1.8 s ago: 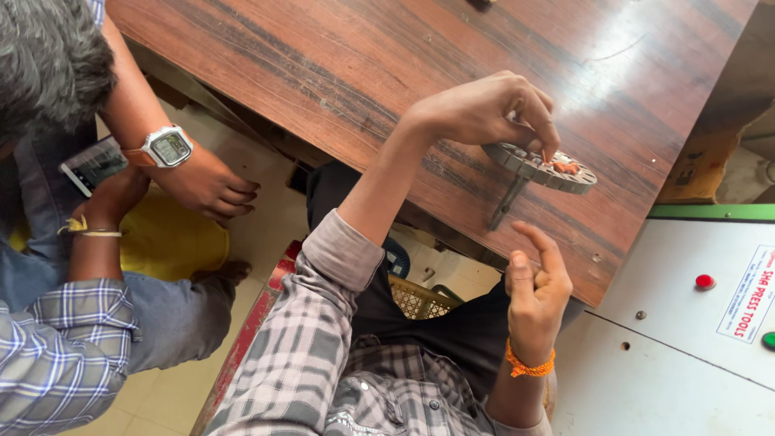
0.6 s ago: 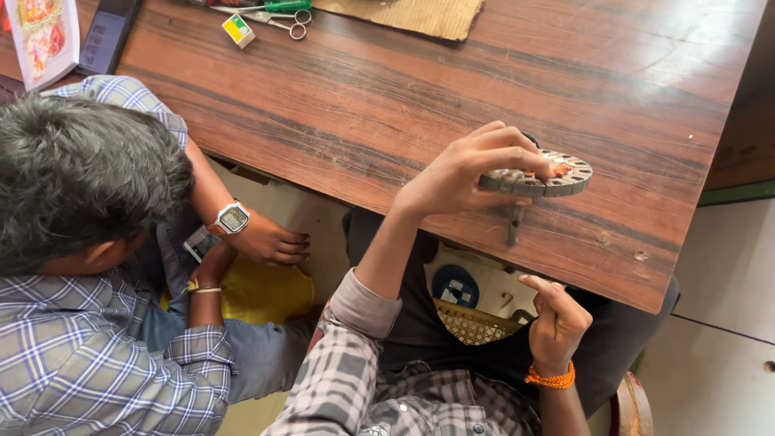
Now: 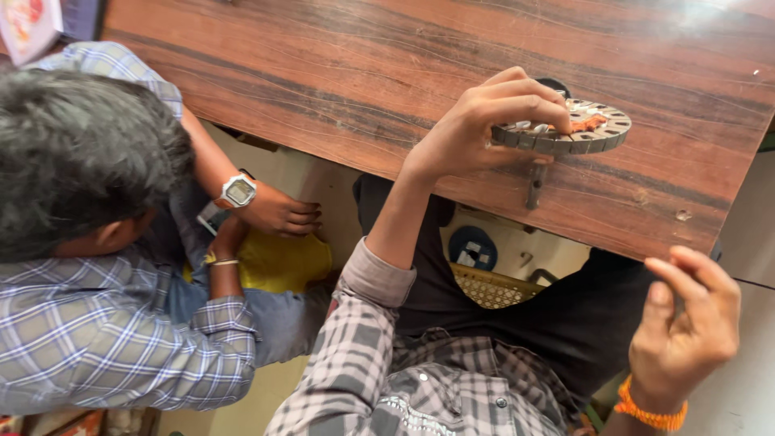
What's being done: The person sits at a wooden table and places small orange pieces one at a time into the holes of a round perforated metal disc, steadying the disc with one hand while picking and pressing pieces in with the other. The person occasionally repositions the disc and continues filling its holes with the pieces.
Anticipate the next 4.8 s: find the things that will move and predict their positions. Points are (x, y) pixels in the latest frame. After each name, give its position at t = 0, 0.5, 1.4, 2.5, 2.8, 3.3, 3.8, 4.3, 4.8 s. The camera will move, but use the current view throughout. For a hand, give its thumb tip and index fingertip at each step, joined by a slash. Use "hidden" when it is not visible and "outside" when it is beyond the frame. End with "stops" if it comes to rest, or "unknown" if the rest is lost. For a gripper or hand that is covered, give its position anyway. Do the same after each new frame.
round slotted metal disc with shaft: (561, 127) (584, 128) (633, 167) (647, 183) (653, 192) (665, 183) (670, 181) (662, 169) (654, 173)
left hand: (544, 169)/(565, 128) (566, 158)/(587, 122) (621, 187)/(640, 158) (639, 180)/(653, 169) (639, 207)/(653, 181) (641, 198)/(658, 176) (657, 216)/(655, 172) (667, 144)/(678, 137) (640, 165)/(658, 160)
right hand: (642, 272)/(643, 259) (560, 169)/(559, 161) (693, 119)/(683, 117) (623, 228)/(629, 227) (616, 252)/(616, 247) (717, 244)/(725, 244) (736, 95)/(743, 95) (698, 88)/(710, 81) (643, 214)/(653, 212)

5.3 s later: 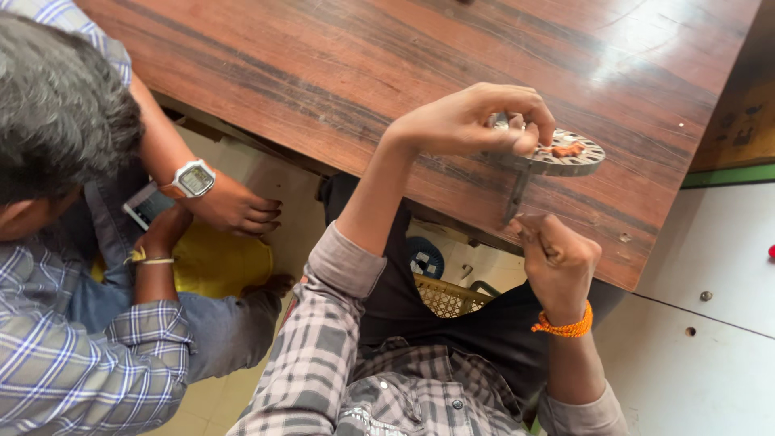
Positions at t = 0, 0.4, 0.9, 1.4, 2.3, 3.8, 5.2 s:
round slotted metal disc with shaft: (545, 153) (550, 151) (546, 151) (544, 148) (544, 147) (578, 130) (579, 136)
left hand: (538, 152)/(557, 137) (532, 171)/(548, 139) (532, 170)/(549, 138) (552, 128)/(557, 108) (529, 140)/(541, 140) (564, 158)/(571, 126) (569, 136)/(582, 131)
right hand: (526, 225)/(521, 220) (604, 216)/(611, 215) (594, 95)/(600, 104) (571, 66)/(573, 70) (509, 204)/(514, 208) (645, 130)/(654, 128) (557, 195)/(563, 192)

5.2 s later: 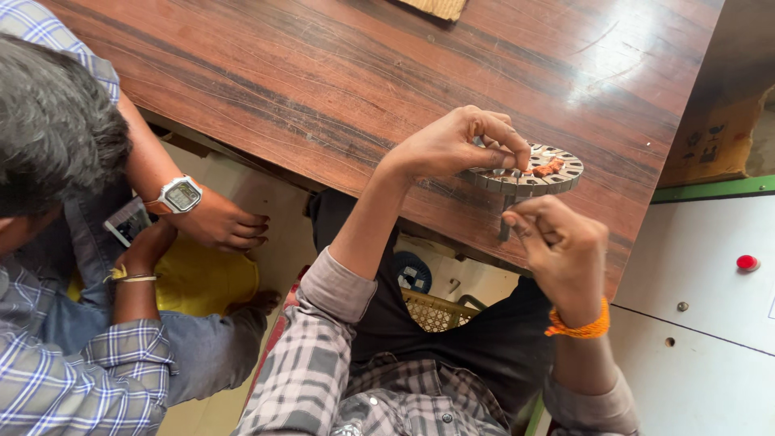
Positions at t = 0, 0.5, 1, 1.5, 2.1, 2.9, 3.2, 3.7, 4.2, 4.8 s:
left hand: (516, 170)/(527, 166) (523, 198)/(542, 164) (518, 196)/(529, 165) (538, 151)/(530, 113) (515, 156)/(521, 158) (530, 193)/(534, 166) (520, 194)/(532, 162) (512, 189)/(526, 157) (514, 187)/(530, 155) (537, 135)/(530, 116)
right hand: (510, 215)/(514, 213) (562, 234)/(563, 232) (565, 153)/(566, 155) (541, 115)/(543, 114) (532, 200)/(542, 197) (582, 225)/(581, 219) (568, 190)/(572, 182) (556, 170)/(557, 161) (554, 103)/(559, 106) (540, 93)/(549, 89)

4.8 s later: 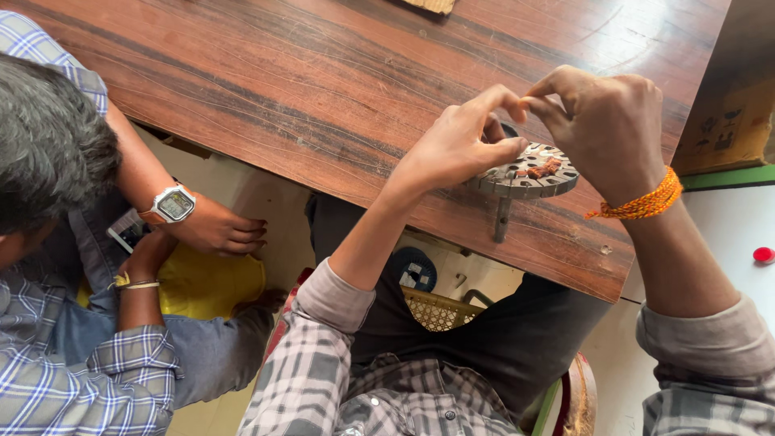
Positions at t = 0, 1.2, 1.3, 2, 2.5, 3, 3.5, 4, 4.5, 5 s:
left hand: (524, 143)/(518, 121) (511, 153)/(516, 143) (511, 153)/(512, 144) (499, 222)/(529, 166) (512, 184)/(532, 156) (518, 180)/(532, 153) (521, 179)/(533, 150) (520, 182)/(537, 151) stops
right hand: (527, 98)/(537, 94) (570, 184)/(581, 179) (562, 187)/(570, 177) (507, 244)/(503, 237) (574, 215)/(579, 212) (564, 147)/(571, 147) (565, 146)/(569, 141) (580, 155)/(588, 153) (571, 128)/(575, 129) (576, 130)/(580, 131)

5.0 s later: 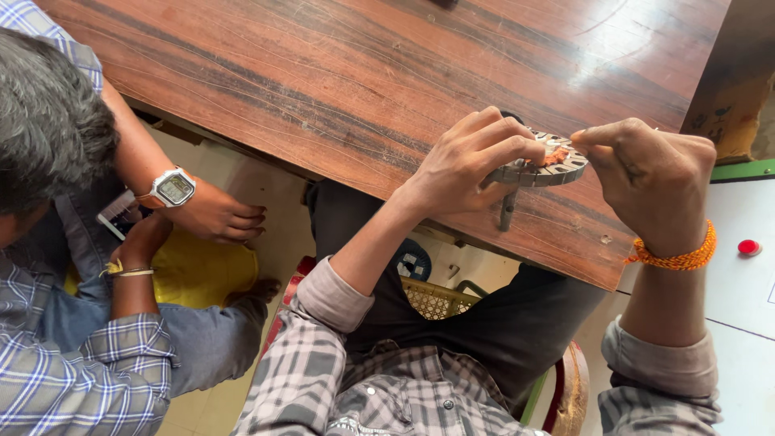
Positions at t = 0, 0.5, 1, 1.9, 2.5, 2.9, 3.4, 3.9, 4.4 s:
round slotted metal disc with shaft: (533, 159) (532, 160) (535, 161) (539, 164) (540, 160) (536, 148) (526, 147) (526, 141) (536, 143)
left hand: (518, 181)/(540, 152) (539, 196)/(542, 155) (537, 188)/(544, 156) (541, 187)/(548, 156) (539, 173)/(539, 137) (533, 141)/(545, 122) (506, 163)/(522, 103) (519, 152)/(525, 137) (523, 168)/(542, 140)
right hand: (581, 131)/(585, 132) (578, 147)/(584, 145) (570, 166)/(583, 162) (588, 207)/(596, 205) (570, 93)/(574, 94) (551, 78)/(560, 76) (541, 155)/(550, 141) (520, 189)/(519, 186) (574, 193)/(573, 191)

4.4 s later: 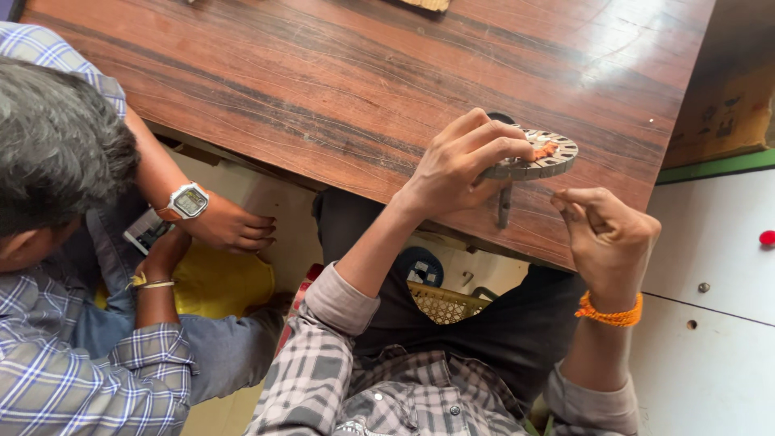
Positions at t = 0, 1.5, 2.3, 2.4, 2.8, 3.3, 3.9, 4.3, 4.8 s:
round slotted metal disc with shaft: (526, 154) (532, 151) (535, 150) (535, 150) (529, 146) (525, 147) (536, 147) stops
left hand: (517, 177)/(530, 151) (523, 174)/(537, 146) (543, 141)/(537, 92) (540, 135)/(540, 125) (520, 143)/(529, 137) (516, 144)/(526, 140) (528, 175)/(541, 141) (531, 172)/(542, 138) (531, 166)/(546, 134)
right hand: (565, 197)/(564, 195) (557, 165)/(571, 163) (537, 113)/(559, 114) (532, 113)/(559, 111) (536, 171)/(553, 158) (507, 202)/(504, 198) (586, 212)/(588, 205) (576, 164)/(581, 157) (570, 150)/(576, 144)

